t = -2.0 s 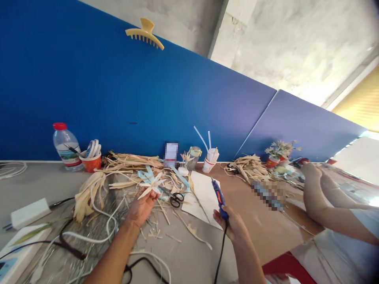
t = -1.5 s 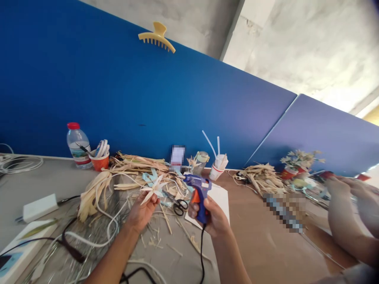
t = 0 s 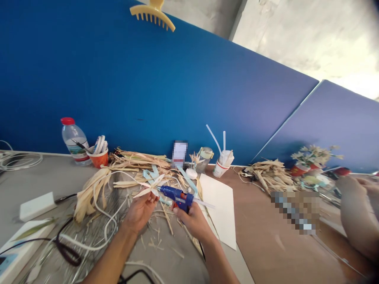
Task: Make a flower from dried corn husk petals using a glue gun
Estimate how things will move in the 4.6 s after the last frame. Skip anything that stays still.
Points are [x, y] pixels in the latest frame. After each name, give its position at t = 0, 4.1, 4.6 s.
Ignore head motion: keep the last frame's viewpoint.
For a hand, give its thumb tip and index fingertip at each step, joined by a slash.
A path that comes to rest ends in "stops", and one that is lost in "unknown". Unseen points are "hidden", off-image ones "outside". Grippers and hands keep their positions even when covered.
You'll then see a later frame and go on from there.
blue hot glue gun: [179, 196] [171, 202] [206, 190]
right hand: [174, 209]/[172, 209] [169, 214]/[168, 218] [203, 197]/[200, 203]

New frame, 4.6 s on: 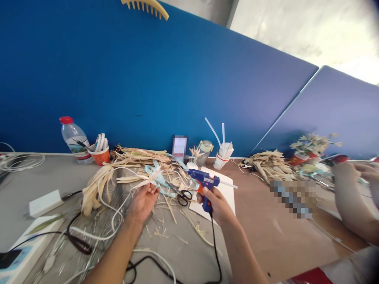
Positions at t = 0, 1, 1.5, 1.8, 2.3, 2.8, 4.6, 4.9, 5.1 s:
blue hot glue gun: [206, 181] [218, 197] stops
corn husk flower: [149, 179] [151, 182] [159, 184] [160, 185] [162, 186] stops
left hand: [151, 182]/[147, 189] [153, 184]/[149, 192] [159, 187]/[157, 189] [161, 187]/[160, 185] stops
right hand: [204, 188]/[201, 193] [223, 196]/[217, 208] [179, 188]/[174, 187] [167, 183]/[165, 189] [170, 184]/[168, 188] [170, 183]/[171, 190] [167, 192]/[165, 188] stops

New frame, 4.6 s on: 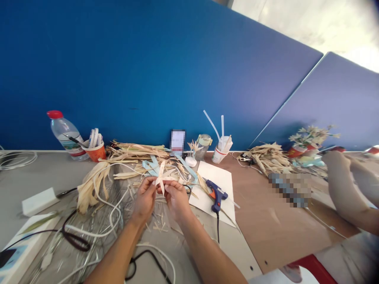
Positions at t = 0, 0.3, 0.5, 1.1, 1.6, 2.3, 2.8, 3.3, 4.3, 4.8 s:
left hand: [159, 182]/[158, 181] [162, 184]/[158, 182] [161, 183]/[158, 182] [161, 182]/[159, 181] [163, 184]/[161, 183] [160, 181]/[159, 180] [164, 184]/[163, 180] [166, 186]/[164, 185] [165, 184]/[163, 184] [162, 184]/[164, 184]
right hand: [165, 188]/[163, 184] [167, 188]/[162, 186] [167, 187]/[162, 185] [169, 183]/[168, 180] [170, 179]/[170, 182] [164, 185]/[163, 181] stops

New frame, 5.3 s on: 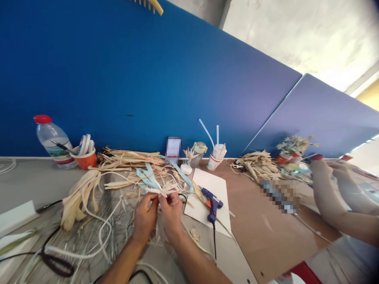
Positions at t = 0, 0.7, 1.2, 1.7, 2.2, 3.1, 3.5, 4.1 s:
left hand: [158, 197]/[160, 197] [156, 197]/[158, 196] [156, 198]/[158, 198] [158, 193]/[160, 192] [158, 194]/[159, 192] [162, 197]/[162, 197] [161, 199]/[163, 199] [160, 197]/[162, 190]
right hand: [161, 194]/[162, 198] [158, 196]/[160, 195] [157, 197]/[157, 197] [159, 194]/[160, 196] [158, 195]/[157, 194] [169, 188]/[168, 194] [165, 189]/[165, 197] [168, 188]/[169, 194]

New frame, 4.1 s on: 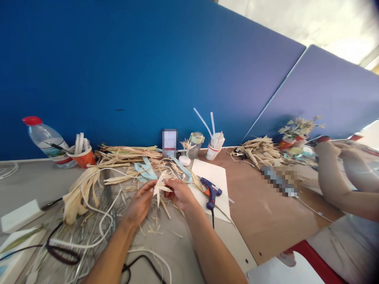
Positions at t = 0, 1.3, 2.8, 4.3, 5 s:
left hand: [156, 189]/[158, 182] [160, 191]/[161, 187] [160, 193]/[157, 191] [159, 193]/[158, 191] [153, 186]/[153, 185]
right hand: [164, 180]/[165, 185] [166, 181]/[168, 189] [163, 183]/[164, 187] [164, 189]/[164, 186] [174, 173]/[174, 177]

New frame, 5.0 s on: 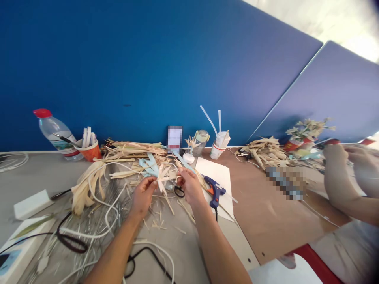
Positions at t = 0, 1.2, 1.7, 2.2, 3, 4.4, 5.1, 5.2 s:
blue hot glue gun: [216, 189] [216, 189] [214, 189] [235, 184] [167, 191] stops
corn husk flower: [160, 179] [149, 172] [149, 171] stops
left hand: [157, 181]/[158, 181] [149, 179]/[148, 178] [151, 179]/[149, 177] stops
right hand: [179, 170]/[178, 173] [195, 180]/[194, 180] [210, 190]/[216, 197] [229, 186]/[227, 188] [165, 200]/[163, 200] stops

